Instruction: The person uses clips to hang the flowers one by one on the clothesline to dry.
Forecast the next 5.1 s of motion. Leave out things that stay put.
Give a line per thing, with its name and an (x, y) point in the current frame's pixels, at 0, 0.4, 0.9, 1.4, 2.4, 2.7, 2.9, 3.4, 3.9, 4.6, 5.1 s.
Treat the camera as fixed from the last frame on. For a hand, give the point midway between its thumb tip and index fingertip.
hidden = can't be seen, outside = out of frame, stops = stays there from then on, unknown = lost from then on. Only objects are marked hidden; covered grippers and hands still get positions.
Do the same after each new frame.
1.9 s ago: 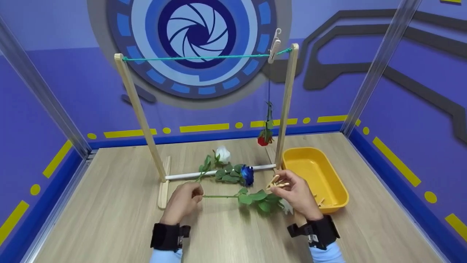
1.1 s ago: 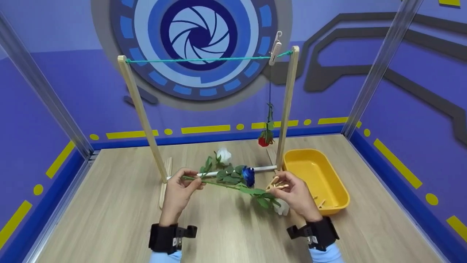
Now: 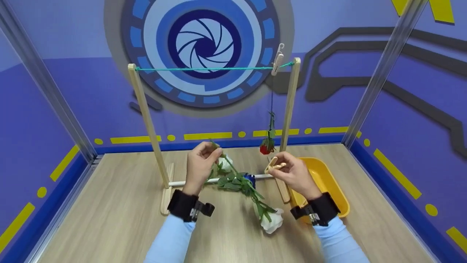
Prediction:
long-stemmed white rose: (248, 188) (249, 180) (250, 167) (244, 153) (245, 132) (245, 130) (247, 128) (250, 127) stops
pale yellow hooked clip: (274, 165) (270, 140) (268, 110) (261, 84) (260, 62) (258, 63) (259, 64) (259, 67) (259, 67) (257, 69) (256, 70)
left hand: (224, 152) (239, 137) (249, 119) (251, 107) (252, 88) (252, 87) (253, 86) (255, 84) (256, 86) (254, 93) (249, 97)
right hand: (272, 168) (269, 144) (268, 115) (260, 88) (261, 64) (258, 66) (258, 68) (257, 71) (257, 72) (257, 70) (262, 70)

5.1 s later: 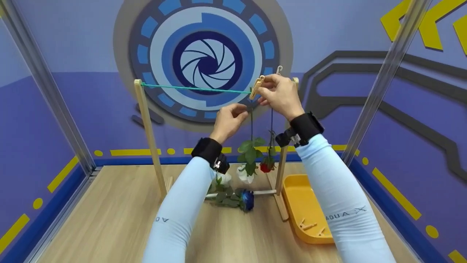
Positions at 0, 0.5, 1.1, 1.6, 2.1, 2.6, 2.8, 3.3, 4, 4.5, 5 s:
left hand: (249, 114) (228, 137) (221, 169) (224, 189) (225, 204) (230, 210) (233, 212) (248, 219) (285, 229) (291, 235) (289, 233)
right hand: (262, 88) (284, 122) (285, 176) (285, 198) (290, 207) (295, 207) (297, 207) (306, 209) (306, 221) (305, 224) (305, 226)

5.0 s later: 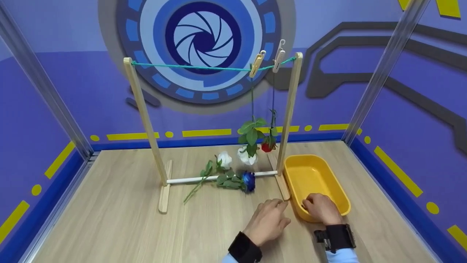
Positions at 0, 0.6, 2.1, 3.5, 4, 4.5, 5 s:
beige hooked clip: (304, 205) (305, 203) (266, 195) (268, 192) stops
left hand: (291, 212) (288, 211) (269, 203) (269, 204) (269, 206) (266, 205) (248, 200)
right hand: (306, 206) (308, 199) (277, 191) (274, 192) (270, 194) stops

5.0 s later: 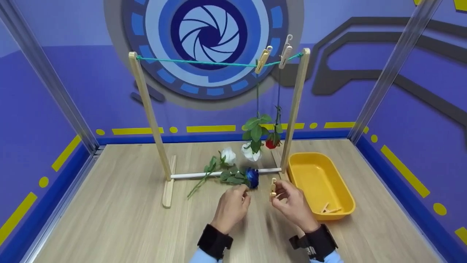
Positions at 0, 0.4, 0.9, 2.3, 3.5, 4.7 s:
short-stemmed white rose: (212, 169) (212, 169) (212, 169) (212, 170) (207, 166) (243, 188)
left hand: (252, 196) (233, 192) (213, 187) (205, 198) (188, 187) (215, 195)
right hand: (273, 194) (273, 194) (274, 193) (273, 196) (277, 193) (281, 189)

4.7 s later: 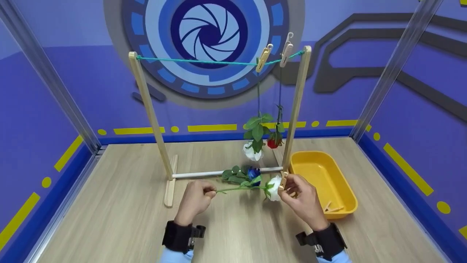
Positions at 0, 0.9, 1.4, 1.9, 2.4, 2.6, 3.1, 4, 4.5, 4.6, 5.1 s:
short-stemmed white rose: (244, 187) (247, 196) (247, 199) (248, 203) (249, 203) (249, 203) (249, 197) (245, 196) (241, 194) (239, 194) (231, 182)
beige hooked clip: (283, 182) (284, 181) (284, 181) (284, 181) (282, 182) (281, 183) (279, 184) (273, 180) (267, 163) (266, 158) (260, 133)
left hand: (217, 195) (218, 202) (220, 210) (220, 212) (224, 213) (223, 212) (228, 199) (226, 183) (230, 174) (231, 172) (236, 158)
right hand: (283, 188) (284, 189) (283, 189) (284, 189) (282, 190) (281, 190) (279, 190) (272, 186) (267, 170) (266, 166) (262, 139)

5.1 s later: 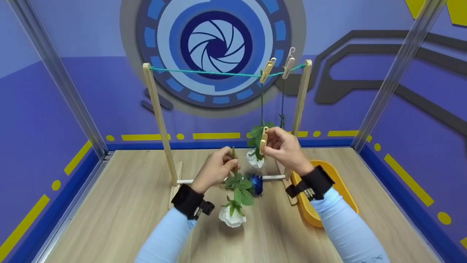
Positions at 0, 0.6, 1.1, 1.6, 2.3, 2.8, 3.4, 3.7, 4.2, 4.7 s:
short-stemmed white rose: (235, 187) (229, 163) (232, 138) (231, 125) (239, 116) stops
beige hooked clip: (263, 140) (259, 104) (253, 81) (244, 67) (245, 68) (244, 72) stops
left hand: (239, 164) (242, 141) (240, 120) (239, 105) (243, 96) (245, 93) (246, 93) (246, 96) (240, 101) (230, 121)
right hand: (265, 147) (260, 110) (252, 88) (245, 71) (247, 71) (246, 75) (245, 76) (245, 77) (252, 78) (263, 104)

